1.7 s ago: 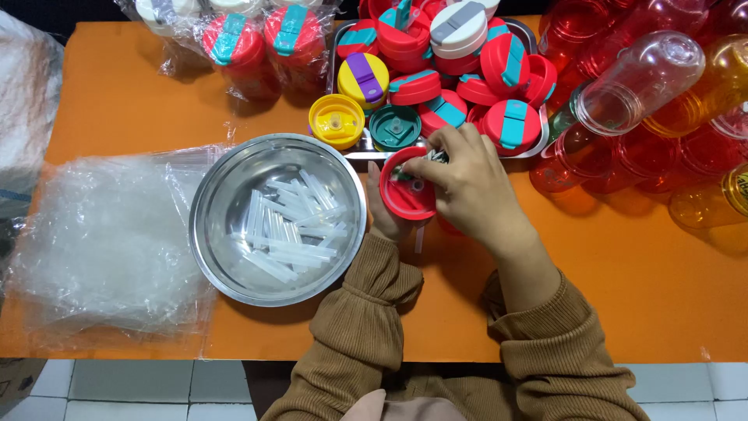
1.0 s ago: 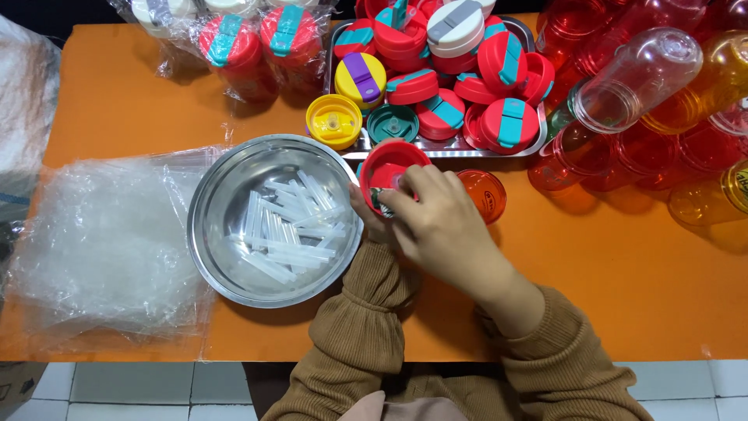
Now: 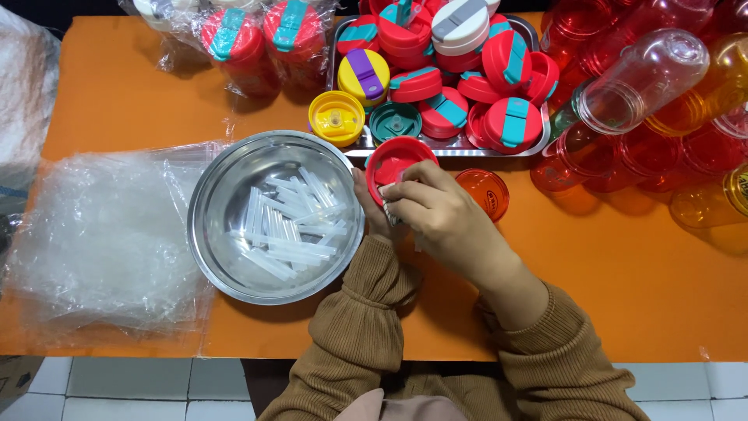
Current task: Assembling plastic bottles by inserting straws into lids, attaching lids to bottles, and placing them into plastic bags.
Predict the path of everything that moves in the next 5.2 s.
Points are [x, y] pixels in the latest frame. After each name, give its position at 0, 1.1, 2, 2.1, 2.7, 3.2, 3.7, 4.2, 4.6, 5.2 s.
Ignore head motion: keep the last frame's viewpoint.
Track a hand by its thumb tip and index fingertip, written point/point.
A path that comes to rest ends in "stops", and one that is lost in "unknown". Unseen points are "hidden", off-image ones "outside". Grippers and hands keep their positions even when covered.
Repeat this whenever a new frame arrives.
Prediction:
red lid with teal flip tab: [401, 172] [402, 173] [414, 173] [416, 171] [420, 154] [413, 162] [400, 161] [387, 166] [399, 180] [404, 185]
green and white patterned cloth: [392, 210] [430, 204] [436, 204] [430, 202] [447, 182] [413, 195] [456, 165] [402, 187] [421, 162] [432, 170]
left hand: [358, 173]/[388, 169] [353, 164]/[395, 150] [370, 162]/[412, 149] [371, 165]/[418, 152] [389, 164]/[397, 132] [377, 168]/[391, 128] [346, 158]/[401, 132] [330, 159]/[382, 148] [339, 156]/[387, 147] [337, 161]/[386, 150]
right hand: [399, 199]/[393, 213] [453, 207]/[424, 200] [453, 208]/[433, 199] [451, 213]/[426, 201] [467, 191]/[440, 177] [431, 206]/[399, 187] [474, 176]/[431, 131] [412, 195]/[405, 198] [447, 161]/[423, 170] [449, 169]/[430, 177]

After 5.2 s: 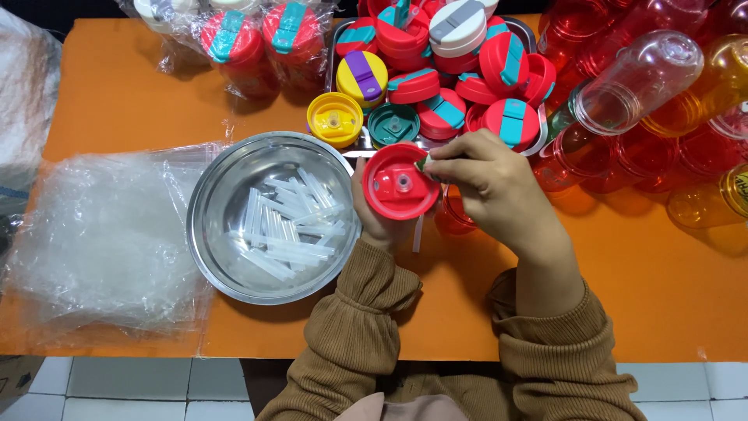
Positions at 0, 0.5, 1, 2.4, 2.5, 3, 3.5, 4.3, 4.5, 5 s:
red lid with teal flip tab: [401, 181] [401, 182] [401, 164] [398, 172] [391, 173] [384, 175] [376, 176] [403, 188] stops
green and white patterned cloth: [427, 165] [433, 159] [400, 188] [514, 255] stops
clear plastic straw: [417, 232] [417, 232] [417, 232] [417, 232] [417, 232] [412, 232] [471, 231] [454, 205] [459, 204] [462, 198]
left hand: [335, 158]/[383, 147] [335, 157]/[381, 144] [355, 156]/[390, 145] [378, 178]/[378, 137] [374, 178]/[375, 138] [357, 172]/[351, 137] [355, 176]/[342, 142] [372, 194]/[393, 147] [375, 196]/[397, 149] [381, 199]/[403, 153]
right hand: [444, 165]/[426, 172] [442, 166]/[433, 170] [408, 207]/[396, 199] [516, 230]/[510, 223] [467, 247]/[457, 245] [428, 252]/[432, 257] [449, 238]/[452, 230] [425, 193]/[432, 188] stops

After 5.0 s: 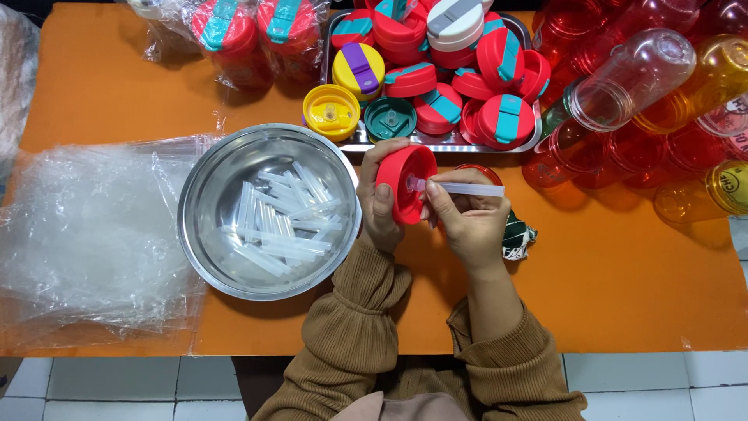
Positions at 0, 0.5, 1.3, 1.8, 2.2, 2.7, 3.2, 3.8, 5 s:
red lid with teal flip tab: [406, 184] [411, 174] [419, 174] [415, 172] [406, 168] [471, 165] [555, 149] [493, 161] [487, 183]
clear plastic straw: [462, 188] [457, 171] [460, 166] [448, 162] [401, 135] [486, 133] [557, 95] hidden hidden
translucent red bottle: [477, 181] [477, 181] [477, 181] [477, 181] [477, 181] [477, 181] [472, 189] [462, 187] [462, 225]
left hand: [382, 189]/[402, 144] [389, 169]/[405, 134] [385, 145]/[421, 139] [382, 145]/[416, 138] [386, 136]/[423, 140] [391, 149]/[427, 148] [478, 222]/[459, 153] [464, 213]/[457, 141] [465, 227]/[482, 180]
right hand: [428, 182]/[432, 177] [430, 187]/[450, 159] [446, 163]/[448, 161] [435, 174]/[450, 152] [417, 212]/[456, 135] [439, 201]/[517, 139] [526, 164]/[615, 146] [464, 187]/[497, 138] [475, 209]/[486, 168]

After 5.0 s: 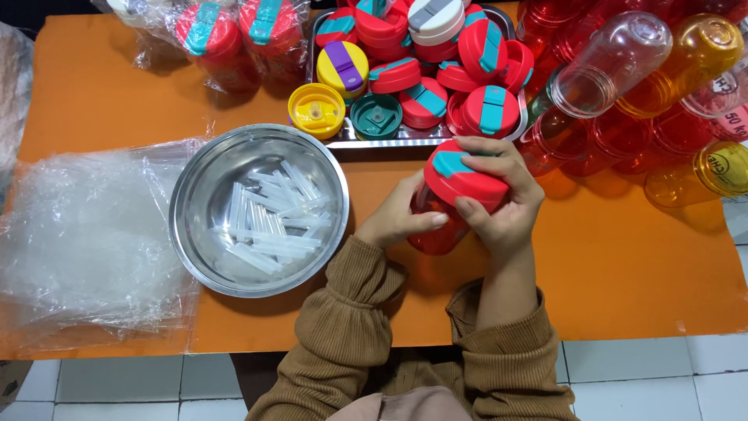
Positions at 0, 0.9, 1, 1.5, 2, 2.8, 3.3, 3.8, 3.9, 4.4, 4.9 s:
red lid with teal flip tab: [466, 175] [443, 170] [452, 183] [449, 168] [444, 163] [420, 182] [412, 188] stops
translucent red bottle: [442, 219] [425, 218] [429, 229] [429, 209] [427, 205] [415, 203] [405, 204] stops
clear plastic bag: [95, 240] [95, 240] [95, 240] [95, 240] [95, 240] [95, 240] [95, 240] [95, 240] [95, 240] [105, 248] [56, 240]
left hand: [450, 221]/[465, 173] [430, 214]/[443, 174] [432, 219]/[455, 184] [442, 212]/[441, 171] [436, 200]/[441, 153] [397, 165]/[407, 134] [315, 243]/[342, 214] [88, 295]/[61, 290] [102, 299]/[81, 292] [73, 325]/[12, 335] [99, 303]/[78, 293]
right hand: [453, 202]/[464, 160] [524, 180]/[490, 123] [529, 179]/[467, 121] [432, 188]/[463, 139] [416, 179]/[457, 141] [403, 190]/[419, 158] [402, 233]/[406, 212] [145, 331]/[133, 325] [120, 326]/[101, 317] [144, 293]/[137, 281] [133, 281]/[115, 278]

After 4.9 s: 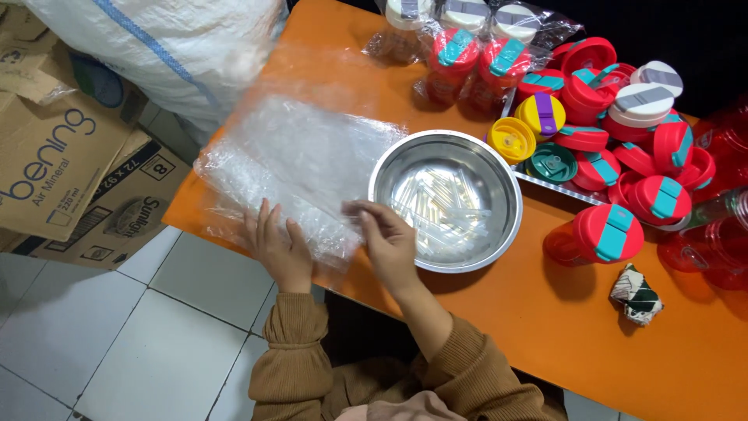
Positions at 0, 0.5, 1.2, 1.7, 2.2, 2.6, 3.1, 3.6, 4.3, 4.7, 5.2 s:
clear plastic bag: [310, 158] [365, 149] [318, 159] [445, 151] [547, 205] [607, 263] [614, 271] [620, 299] [603, 289] [594, 249] [670, 278]
left hand: [288, 220]/[279, 205] [311, 233]/[297, 211] [279, 229]/[275, 203] [280, 210]/[252, 202] [311, 223]/[264, 206] [498, 243]/[494, 211] [553, 241]/[526, 200] [583, 283]/[585, 256] [572, 271]/[561, 253] [553, 279]/[560, 259] [595, 315]/[599, 314]
right hand: [360, 213]/[350, 205] [393, 216]/[389, 211] [374, 211]/[371, 194] [461, 212]/[458, 190] [594, 276]/[595, 259] [616, 331]/[605, 324] [642, 348]/[619, 314] [703, 316]/[713, 300] outside [713, 340]/[718, 315] [655, 343]/[663, 341]

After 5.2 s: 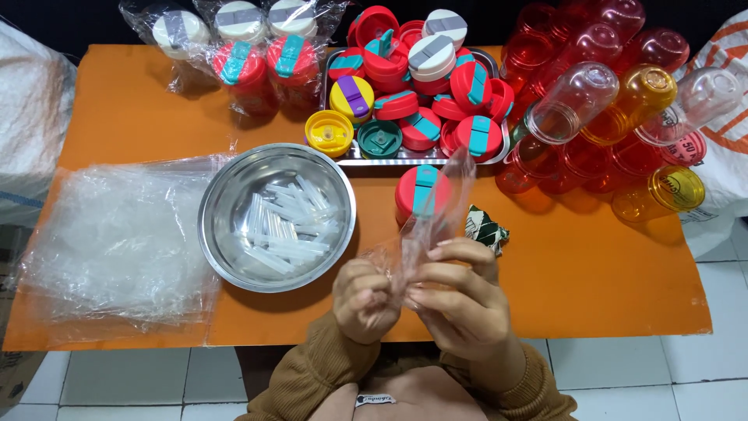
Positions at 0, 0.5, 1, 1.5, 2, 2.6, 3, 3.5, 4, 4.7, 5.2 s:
red lid with teal flip tab: [423, 191] [423, 191] [423, 191] [423, 191] [423, 191] [423, 191] [423, 191] [423, 191] [435, 195] [489, 210] [572, 261]
translucent red bottle: [414, 215] [414, 215] [414, 215] [414, 215] [414, 215] [414, 215] [414, 215] [414, 215] [425, 217] [450, 202] [497, 239]
clear plastic bag: [427, 228] [502, 229] [458, 229] [435, 214] [461, 239] [409, 217] [403, 221] [375, 212] [382, 213] [394, 213] [420, 228]
left hand: [400, 279]/[370, 289] [377, 257]/[377, 256] [363, 235]/[342, 208] [333, 217]/[314, 201] [357, 226]/[335, 201] [393, 245]/[376, 202] [367, 221]/[369, 220] [330, 209]/[342, 200] [336, 210]/[347, 202] [348, 211]/[358, 203] [392, 227]/[395, 219]
right hand: [409, 300]/[414, 295] [578, 349]/[579, 329] [567, 235]/[555, 234] [527, 231]/[524, 236] [574, 255]/[575, 266] [387, 251]/[385, 244] [385, 257]/[383, 247] [442, 193]/[435, 169] [421, 225]/[442, 181] [457, 230]/[505, 175] [532, 290]/[579, 225]

